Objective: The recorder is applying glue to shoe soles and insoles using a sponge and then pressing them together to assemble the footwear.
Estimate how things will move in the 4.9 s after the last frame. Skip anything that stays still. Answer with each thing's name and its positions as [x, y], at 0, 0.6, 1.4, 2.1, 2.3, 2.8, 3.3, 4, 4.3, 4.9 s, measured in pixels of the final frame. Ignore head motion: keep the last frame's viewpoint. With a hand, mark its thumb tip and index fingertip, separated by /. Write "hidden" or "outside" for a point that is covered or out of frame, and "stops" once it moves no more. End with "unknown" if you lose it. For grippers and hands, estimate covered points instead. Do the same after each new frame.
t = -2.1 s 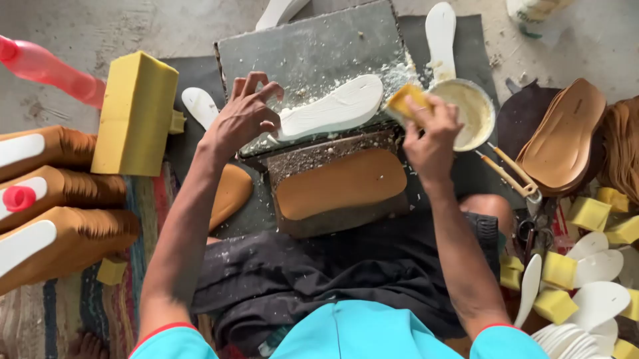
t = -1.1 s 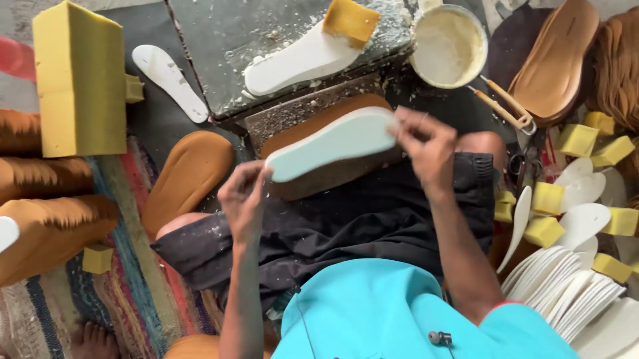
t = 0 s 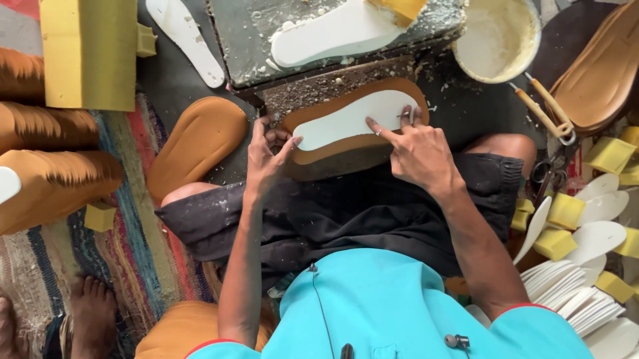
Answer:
yellow glue sponge: [399, 8] [399, 8] [399, 8] [399, 8] [399, 8] [399, 8] [399, 8] [399, 8] [399, 8] outside
brown sole cover: [197, 148] [197, 148] [216, 158] [233, 191] [169, 137] [196, 124] [340, 182] [366, 93] [361, 94] [359, 102]
brown sole cover: hidden hidden hidden hidden hidden [145, 167] [160, 148] stops
left hand: [297, 137]/[276, 119] [192, 109]/[187, 106] [197, 151]/[208, 132] [224, 166]/[232, 147] [142, 107]/[145, 97] [184, 139]/[189, 126] [290, 207]/[302, 177] [290, 109]/[285, 92] [284, 110]/[279, 99] [286, 44]/[279, 25]
right hand: [398, 149]/[367, 116] [471, 111]/[462, 115] [306, 175]/[320, 132] [305, 188]/[324, 130] [328, 174]/[348, 134] [326, 177]/[336, 159] [382, 166]/[377, 156] [406, 85]/[415, 77] [404, 85]/[419, 79] outside

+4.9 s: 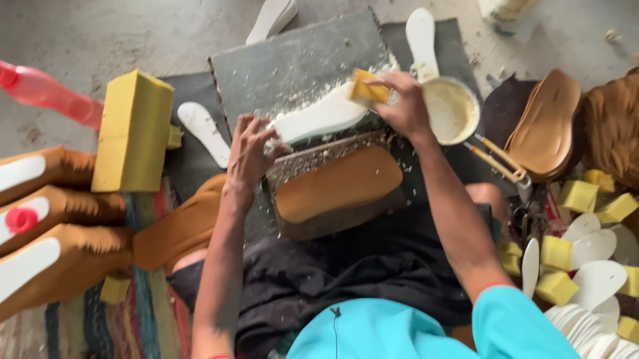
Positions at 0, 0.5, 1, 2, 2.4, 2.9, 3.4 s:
yellow glue sponge: [368, 88] [431, 120] [321, 103] [263, 150] [301, 136] [316, 140] [337, 136]
white foam insole: [319, 116] [321, 118] [307, 113] [336, 120] [323, 116] stops
left hand: [283, 148]/[278, 136] [278, 151]/[275, 142] [268, 147]/[277, 135] [344, 98]/[367, 68] [268, 160]/[272, 147] [326, 108]/[325, 94] [274, 161]/[279, 134]
right hand: [370, 104]/[369, 79] [440, 124]/[434, 119] [330, 124]/[311, 106] [284, 179]/[283, 160] [313, 152]/[299, 133] [322, 152]/[324, 132] [336, 153]/[337, 133]

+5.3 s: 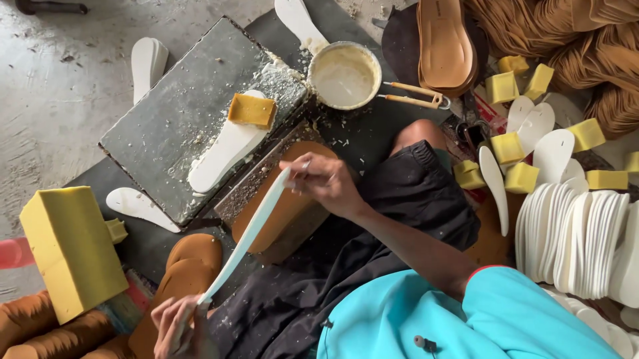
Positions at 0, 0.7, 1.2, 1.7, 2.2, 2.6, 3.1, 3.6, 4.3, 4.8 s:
white foam insole: [250, 231] [286, 198] [282, 200] [285, 206] [284, 207] [282, 202] [282, 202] [282, 202] hidden hidden
brown sole cover: [175, 294] [175, 294] [175, 294] [175, 294] [175, 294] [175, 294] [204, 285] [290, 243] [271, 205] [240, 216]
right hand: [290, 184]/[279, 165] [327, 169]/[333, 148] [318, 171]/[326, 150] [321, 189]/[316, 187] [327, 219]/[291, 202] [380, 152]/[368, 154] [304, 258]/[303, 226] [342, 197]/[336, 185] [314, 169]/[320, 153] [273, 127]/[271, 107]

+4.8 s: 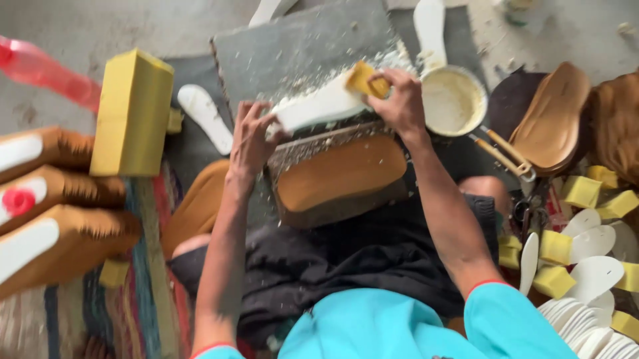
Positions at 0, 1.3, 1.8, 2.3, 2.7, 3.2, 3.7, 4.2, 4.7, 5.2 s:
yellow glue sponge: [365, 82] [369, 53] [320, 86] [315, 119] [377, 79] [363, 29] [357, 72] stops
white foam insole: [319, 107] [320, 89] [295, 108] [295, 108] [315, 91] [302, 79] [306, 172] [341, 173] [335, 163] [336, 162]
left hand: [283, 136]/[279, 121] [269, 125]/[279, 117] [321, 71]/[331, 54] [298, 90]/[306, 66] [271, 128]/[274, 118] [233, 113]/[237, 101] [243, 200]/[242, 190] [286, 193]/[263, 172] [289, 183]/[270, 168] [293, 183]/[272, 161]
right hand: [370, 97]/[380, 78] [371, 78]/[366, 63] [340, 97]/[339, 76] [320, 143]/[316, 119] [377, 97]/[380, 94] [369, 50]/[379, 34] [372, 158]/[370, 144] [389, 162]/[397, 146] [382, 163]/[381, 159] [382, 183]/[354, 158]

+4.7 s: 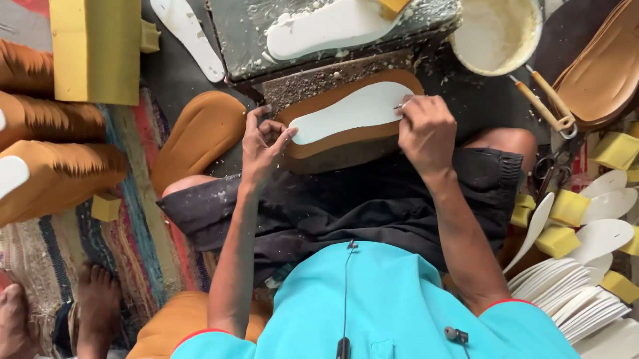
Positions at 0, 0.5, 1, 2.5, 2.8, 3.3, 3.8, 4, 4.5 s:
yellow glue sponge: [393, 6] [393, 6] [393, 6] [393, 6] [393, 6] [393, 6] [393, 6] [393, 6] outside
brown sole cover: [198, 138] [198, 138] [198, 138] [186, 150] [313, 227] [379, 108] [367, 108] [361, 101] [361, 101]
left hand: [293, 129]/[271, 109] [297, 129]/[274, 102] [213, 154]/[189, 139] [194, 132]/[196, 114] [311, 186]/[321, 160] [293, 133]/[290, 116] [288, 133]/[279, 121] [274, 111]/[263, 98] [277, 51]/[273, 39]
right hand: [404, 114]/[403, 109] [399, 136]/[371, 105] [406, 123]/[397, 102] [366, 198]/[371, 158] [356, 183]/[358, 149] [420, 96]/[423, 87] [404, 97]/[423, 80] [414, 81]/[436, 72] [441, 11]/outside

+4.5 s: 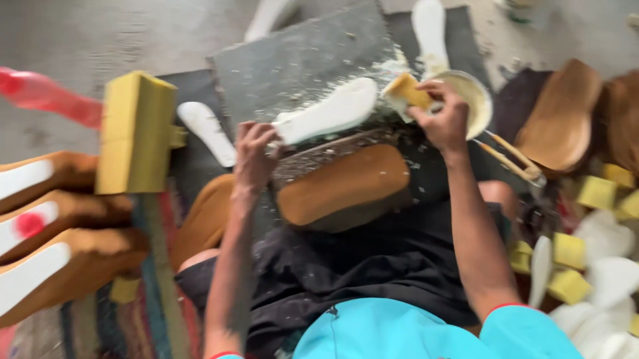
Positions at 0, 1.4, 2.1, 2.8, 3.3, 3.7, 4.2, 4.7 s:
yellow glue sponge: [406, 93] [367, 75] [352, 137] [367, 96] stops
white foam insole: [326, 115] [327, 121] [335, 111] [305, 136] [324, 190] [351, 186] stops
left hand: [283, 148]/[279, 139] [287, 150]/[282, 143] [300, 127]/[307, 109] [240, 157]/[237, 149] [261, 214]/[257, 207] [297, 201]/[271, 181] [302, 198]/[283, 182] [302, 203]/[284, 184]
right hand: [408, 108]/[418, 92] [362, 103]/[353, 85] [348, 158]/[342, 134] [377, 112]/[377, 88] [384, 183]/[384, 164] [404, 171]/[413, 154] [395, 179]/[392, 176] [395, 203]/[368, 179]

